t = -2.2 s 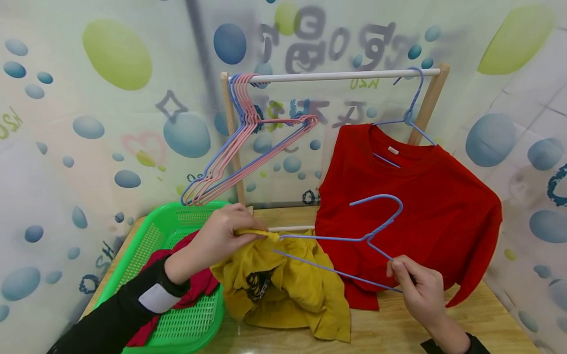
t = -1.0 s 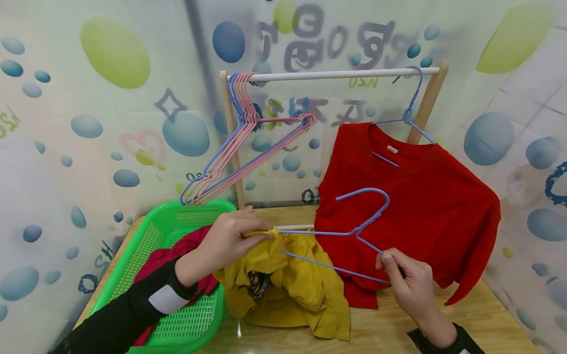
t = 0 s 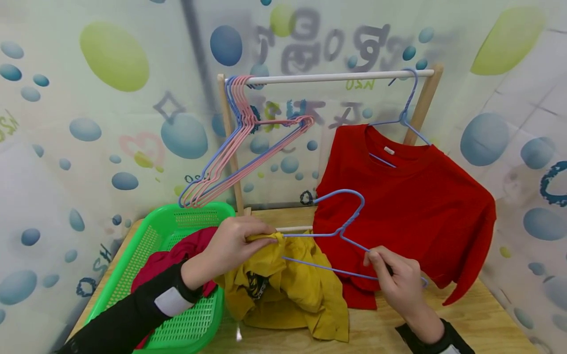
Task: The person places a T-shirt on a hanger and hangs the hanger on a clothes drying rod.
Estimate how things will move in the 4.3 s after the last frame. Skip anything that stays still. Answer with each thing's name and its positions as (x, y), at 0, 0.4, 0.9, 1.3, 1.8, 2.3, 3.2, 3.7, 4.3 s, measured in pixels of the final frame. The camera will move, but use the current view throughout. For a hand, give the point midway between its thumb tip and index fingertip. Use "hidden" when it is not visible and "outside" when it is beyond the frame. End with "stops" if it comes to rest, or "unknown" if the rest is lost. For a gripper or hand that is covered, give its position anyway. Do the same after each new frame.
yellow printed T-shirt: (283, 283) (283, 283) (282, 282) (282, 282) (282, 283) (282, 282) (281, 282) (274, 273) (271, 265)
blue wire hanger: (340, 233) (336, 231) (327, 229) (322, 229) (317, 229) (310, 231) (298, 229) (267, 198) (238, 182)
left hand: (283, 240) (284, 238) (286, 237) (288, 237) (291, 239) (293, 241) (294, 238) (268, 212) (244, 198)
right hand: (374, 257) (371, 254) (363, 252) (358, 253) (354, 255) (349, 255) (338, 252) unknown

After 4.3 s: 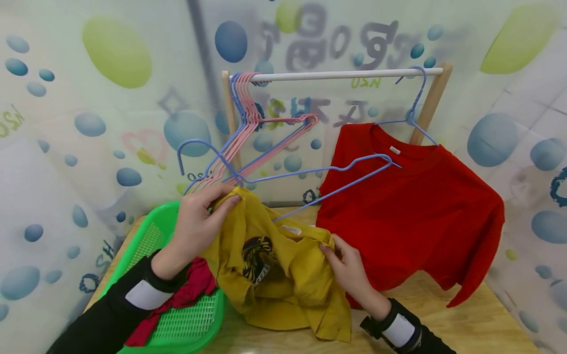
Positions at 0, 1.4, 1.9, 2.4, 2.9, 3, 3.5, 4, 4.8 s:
yellow printed T-shirt: (275, 265) (298, 263) (300, 267) (303, 270) (305, 271) (306, 271) (305, 274) (304, 276) (302, 280)
blue wire hanger: (242, 181) (233, 198) (246, 213) (252, 219) (259, 223) (261, 223) (270, 225) (276, 224) (284, 227)
left hand: (247, 196) (236, 219) (242, 232) (252, 237) (259, 238) (260, 239) (269, 237) (275, 235) (283, 238)
right hand: (326, 243) (396, 228) (402, 229) (409, 230) (404, 229) (402, 229) (393, 233) (379, 232) (360, 238)

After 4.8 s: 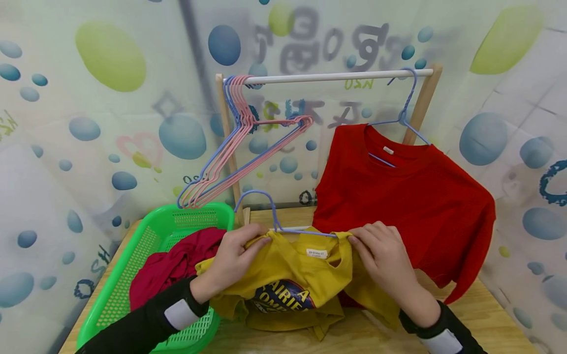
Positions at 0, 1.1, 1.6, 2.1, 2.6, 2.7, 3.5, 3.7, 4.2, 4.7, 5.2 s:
blue wire hanger: (278, 228) (286, 229) (289, 230) (290, 231) (294, 232) (294, 232) (300, 233) (309, 232) (327, 229) (330, 225) (334, 224)
left hand: (277, 239) (285, 240) (288, 241) (289, 242) (293, 243) (294, 243) (299, 246) (304, 246) (261, 245) (240, 262) (231, 261)
right hand: (354, 237) (340, 237) (334, 238) (329, 239) (324, 239) (323, 240) (319, 242) (326, 242) (341, 239) (344, 235) (348, 235)

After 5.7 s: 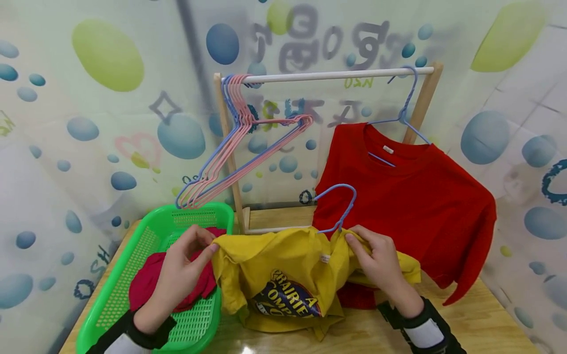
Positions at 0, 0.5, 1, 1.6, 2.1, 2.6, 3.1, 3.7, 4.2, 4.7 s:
yellow printed T-shirt: (301, 276) (301, 277) (302, 276) (321, 270) (326, 278) (316, 284) (313, 283) (313, 280) (312, 273) (321, 266)
blue wire hanger: (339, 225) (345, 225) (352, 222) (399, 211) (373, 224) (344, 225) (333, 229) (316, 220) (297, 208) (290, 196)
left hand: (223, 245) (222, 228) (248, 239) (280, 225) (288, 234) (293, 244) (289, 249) (275, 244) (260, 235) (255, 228)
right hand: (352, 237) (355, 238) (365, 233) (410, 224) (390, 234) (361, 234) (349, 239) (373, 242) (401, 238) (456, 229)

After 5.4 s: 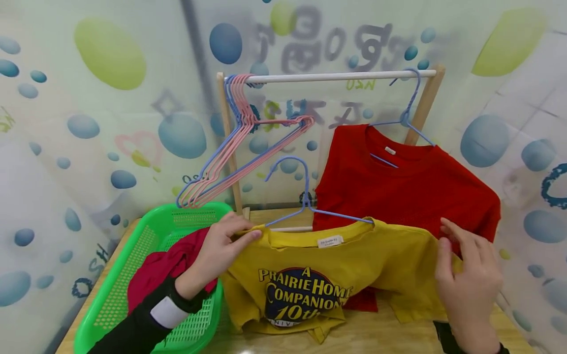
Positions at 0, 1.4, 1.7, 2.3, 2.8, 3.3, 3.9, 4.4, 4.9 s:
yellow printed T-shirt: (319, 274) (330, 274) (333, 274) (326, 280) (321, 278) (322, 278) (318, 285) (324, 271) (341, 251)
blue wire hanger: (307, 205) (371, 204) (371, 203) (327, 210) (305, 212) (300, 211) (308, 223) (342, 202) (373, 180)
left hand: (268, 234) (241, 237) (246, 237) (277, 233) (264, 234) (261, 233) (264, 235) (264, 263) (281, 280)
right hand: (443, 230) (430, 238) (429, 238) (390, 239) (400, 245) (409, 252) (386, 259) (410, 253) (434, 247)

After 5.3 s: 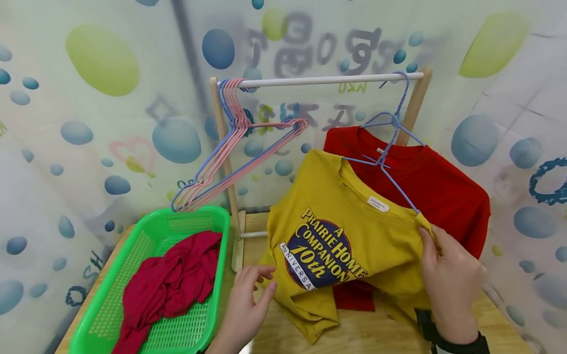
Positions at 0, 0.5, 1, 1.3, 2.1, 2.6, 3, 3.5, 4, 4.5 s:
yellow printed T-shirt: (349, 238) (357, 215) (358, 197) (353, 203) (352, 210) (364, 213) stops
blue wire hanger: (381, 162) (398, 132) (395, 111) (381, 113) (372, 123) stops
left hand: (282, 277) (279, 273) (276, 272) (275, 272) (271, 271) (263, 269) (262, 268) (262, 268) (260, 267) (258, 266)
right hand: (433, 227) (436, 196) (432, 168) (423, 167) (418, 169) (379, 168) (303, 163) (239, 169) (223, 166) (237, 157)

